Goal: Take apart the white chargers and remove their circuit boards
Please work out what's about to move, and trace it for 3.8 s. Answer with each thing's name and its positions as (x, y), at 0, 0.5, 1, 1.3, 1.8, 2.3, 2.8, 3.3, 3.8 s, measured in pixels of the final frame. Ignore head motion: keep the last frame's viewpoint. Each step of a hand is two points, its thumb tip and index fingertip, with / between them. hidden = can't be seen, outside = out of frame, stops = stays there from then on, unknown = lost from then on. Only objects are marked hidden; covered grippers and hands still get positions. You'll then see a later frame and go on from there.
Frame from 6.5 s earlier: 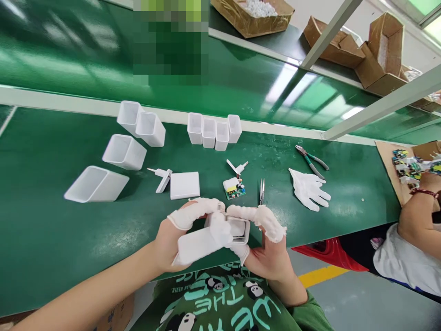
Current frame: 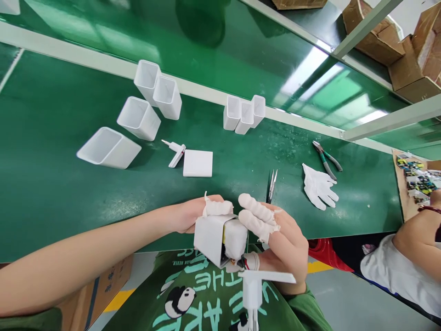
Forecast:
white charger casing: (212, 238) (209, 252) (236, 224) (249, 210) (245, 202) (246, 199) (238, 193) (232, 194) (297, 200)
circuit board with white plug cap: (235, 241) (224, 263) hidden hidden hidden hidden hidden hidden hidden
left hand: (233, 208)/(218, 228) (236, 219)/(223, 238) (223, 191)/(227, 187) (236, 219)/(237, 214) (221, 202)/(235, 204) (232, 198)/(234, 201) (235, 184)/(246, 158) (221, 177)/(234, 157) (225, 184)/(242, 168)
right hand: (243, 243)/(237, 218) (232, 256)/(229, 245) unknown

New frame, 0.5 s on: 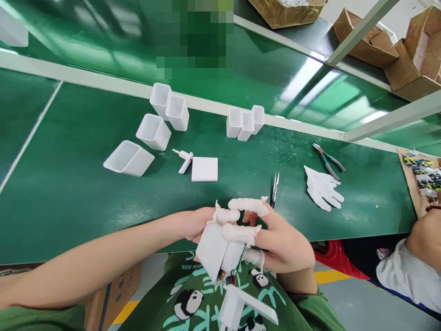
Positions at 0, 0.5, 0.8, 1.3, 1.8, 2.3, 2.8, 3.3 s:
white charger casing: (217, 250) (241, 224) (253, 211) (249, 203) (250, 200) (242, 195) (237, 197) (301, 201)
left hand: (241, 218)/(230, 238) (228, 193)/(232, 190) (241, 219)/(242, 214) (227, 204)/(240, 204) (237, 199)/(239, 203) (239, 187)/(248, 162) (226, 180)/(237, 161) (230, 187)/(244, 171)

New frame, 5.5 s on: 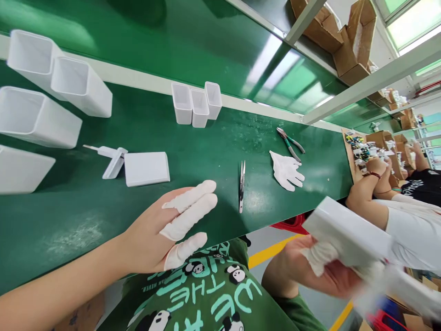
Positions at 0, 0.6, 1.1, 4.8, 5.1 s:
white charger casing: (347, 234) (245, 231) (225, 211) outside outside
white charger with loose plug cap: (147, 168) (147, 168) (147, 168) (178, 203) (191, 202)
left hand: (198, 228)/(211, 199) (201, 241)/(218, 224) (193, 232)/(208, 207) (167, 191)/(205, 188) (159, 193)/(185, 181)
right hand: (291, 216)/(276, 206) (261, 221)/(247, 205) (237, 213)/(220, 195) (197, 211)/(194, 166) (192, 219)/(187, 170)

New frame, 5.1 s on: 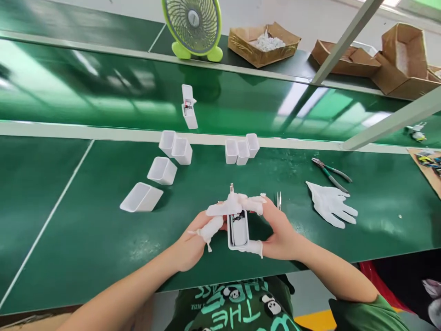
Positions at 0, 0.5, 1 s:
left hand: (215, 220)/(231, 211) (233, 234)/(243, 209) (236, 233)/(238, 205)
right hand: (236, 245)/(234, 203) (243, 246)/(237, 201) (246, 249)/(247, 216)

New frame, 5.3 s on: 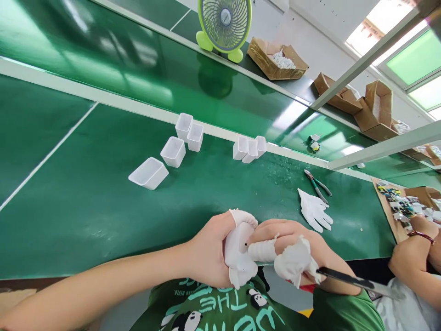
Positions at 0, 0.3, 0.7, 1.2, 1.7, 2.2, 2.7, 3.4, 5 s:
white charger with loose plug cap: (239, 248) (243, 254) (244, 256) (243, 244) (237, 239) (234, 238) (257, 220) (290, 223) (316, 142)
metal tweezers: hidden (340, 281) (326, 265) (283, 218) (264, 197) (269, 198) stops
circuit board with white plug cap: hidden hidden hidden hidden (332, 148) (332, 148) (332, 148) (332, 148) (286, 137)
left hand: (254, 270)/(256, 237) (257, 277)/(257, 245) (257, 278)/(252, 252) (255, 260)/(255, 226) (253, 251)/(254, 219) (257, 254)/(253, 212) unknown

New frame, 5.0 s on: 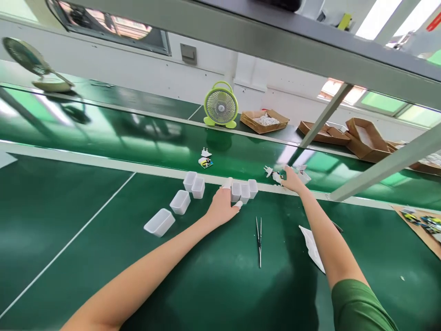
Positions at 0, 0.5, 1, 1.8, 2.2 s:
white charger casing: (236, 191) (236, 190) (235, 193) (240, 242) (240, 271)
circuit board with white plug cap: (277, 176) (277, 187) (278, 202) (304, 201) hidden
left hand: (239, 204)/(232, 182) (234, 205)/(228, 174) (239, 193)/(236, 188) (241, 261)/(236, 222) (232, 249)/(248, 259)

